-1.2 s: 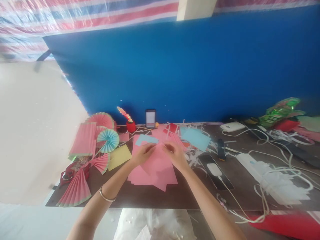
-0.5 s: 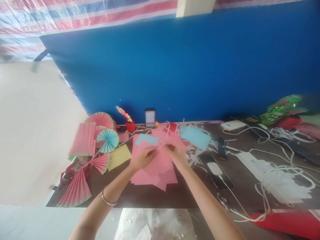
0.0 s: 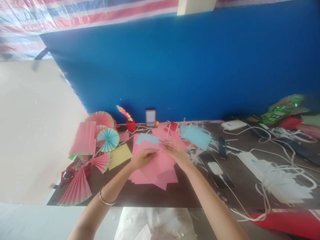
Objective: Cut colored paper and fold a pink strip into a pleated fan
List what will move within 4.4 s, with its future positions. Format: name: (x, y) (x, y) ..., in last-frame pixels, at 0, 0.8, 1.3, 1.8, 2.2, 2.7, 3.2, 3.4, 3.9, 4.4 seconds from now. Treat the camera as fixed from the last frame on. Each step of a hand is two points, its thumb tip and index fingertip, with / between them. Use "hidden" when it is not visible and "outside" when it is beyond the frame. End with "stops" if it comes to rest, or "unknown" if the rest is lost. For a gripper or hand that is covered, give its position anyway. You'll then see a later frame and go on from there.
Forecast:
pink pleated paper strip with colored edges: (159, 153) (158, 158) (158, 159) (156, 159) (155, 157) stops
left hand: (157, 153)/(163, 152) (155, 158)/(157, 158) (158, 156)/(156, 161) (154, 157)/(151, 161) (145, 156)/(146, 158) (143, 160)/(144, 155) (146, 158)/(147, 159) (147, 157)/(148, 160) (143, 159)/(145, 158) (144, 162)/(147, 162)
right hand: (162, 148)/(162, 143) (165, 151)/(164, 152) (164, 151)/(163, 151) (160, 155)/(158, 157) (164, 152)/(161, 153) (166, 152)/(162, 153) (165, 155)/(161, 154) (164, 158)/(160, 154) (162, 158)/(161, 160) (161, 160)/(160, 164)

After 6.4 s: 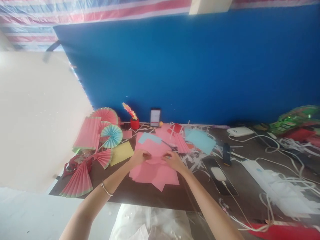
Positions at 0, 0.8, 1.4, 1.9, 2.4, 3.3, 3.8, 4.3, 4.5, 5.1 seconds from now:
pink pleated paper strip with colored edges: (157, 158) (154, 156) (154, 158) (153, 150) (153, 148) (153, 156) (154, 153) (153, 155) stops
left hand: (153, 157)/(152, 156) (142, 156)/(147, 155) (143, 157)/(147, 158) unknown

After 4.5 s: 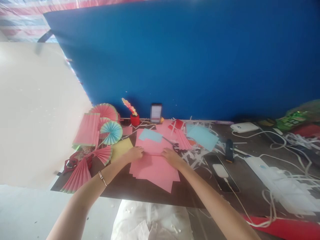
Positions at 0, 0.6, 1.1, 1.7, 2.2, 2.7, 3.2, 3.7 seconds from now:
left hand: (139, 152)/(141, 155) (143, 156)/(143, 158) (144, 156)/(145, 156) (142, 158)/(145, 158) (149, 156)/(150, 154) (151, 157)/(155, 155) (149, 159)/(149, 159) (150, 147)/(150, 144)

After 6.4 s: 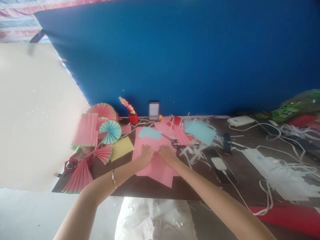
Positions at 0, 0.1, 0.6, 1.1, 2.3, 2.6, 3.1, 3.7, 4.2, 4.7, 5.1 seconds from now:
pink pleated paper strip with colored edges: (155, 153) (155, 155) (155, 151) (153, 148) (146, 144) (145, 143) (146, 143) (148, 144) (146, 141) stops
pink pleated fan piece with colored edges: (182, 136) (182, 136) (182, 136) (182, 136) (182, 136) (182, 136) (182, 136) (182, 136) (182, 136) (181, 131) (164, 133)
left hand: (150, 155)/(151, 156) (145, 158)/(148, 159) (143, 151)/(147, 151) unknown
right hand: (162, 154)/(160, 156) (164, 155)/(162, 158) (166, 151)/(161, 151) (161, 151)/(159, 150) (153, 147)/(152, 148) (152, 147)/(151, 149) (154, 146)/(151, 148) (154, 147)/(152, 149) (158, 143)/(156, 148) (184, 137)/(183, 133) (165, 136)/(162, 137)

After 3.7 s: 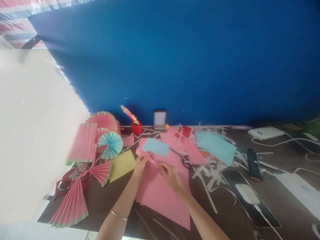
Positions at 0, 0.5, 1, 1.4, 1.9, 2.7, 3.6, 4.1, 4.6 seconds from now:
pink pleated fan piece with colored edges: (194, 151) (194, 151) (192, 145) (173, 149) (162, 160) (167, 159) (163, 161) (160, 163) (169, 152)
left hand: (148, 153)/(149, 151) (150, 155)/(152, 153) (153, 158)/(151, 152) (154, 157)/(154, 155) (156, 160)/(159, 155) (158, 160)/(159, 159) (155, 159)/(159, 158) (155, 160)/(161, 163) (157, 160)/(160, 160)
right hand: (161, 167)/(157, 168) (165, 162)/(163, 167) (196, 153)/(194, 148) (175, 155)/(170, 155) (161, 165)/(158, 166) (166, 162)/(161, 163) (160, 167)/(160, 168) (158, 168)/(157, 172) (171, 160)/(172, 160)

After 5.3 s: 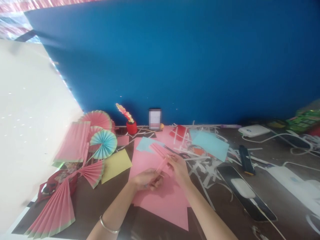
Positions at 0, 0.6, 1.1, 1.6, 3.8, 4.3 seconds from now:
pink pleated paper strip with colored edges: (160, 171) (154, 165) (147, 169) (146, 171) (148, 167) hidden
left hand: (162, 169)/(168, 178) (151, 160)/(150, 161) unknown
right hand: (166, 155)/(165, 156) (171, 153)/(173, 152) (160, 166)/(159, 165) (153, 172)/(147, 166) (202, 137)/(203, 139) (203, 141)/(201, 142)

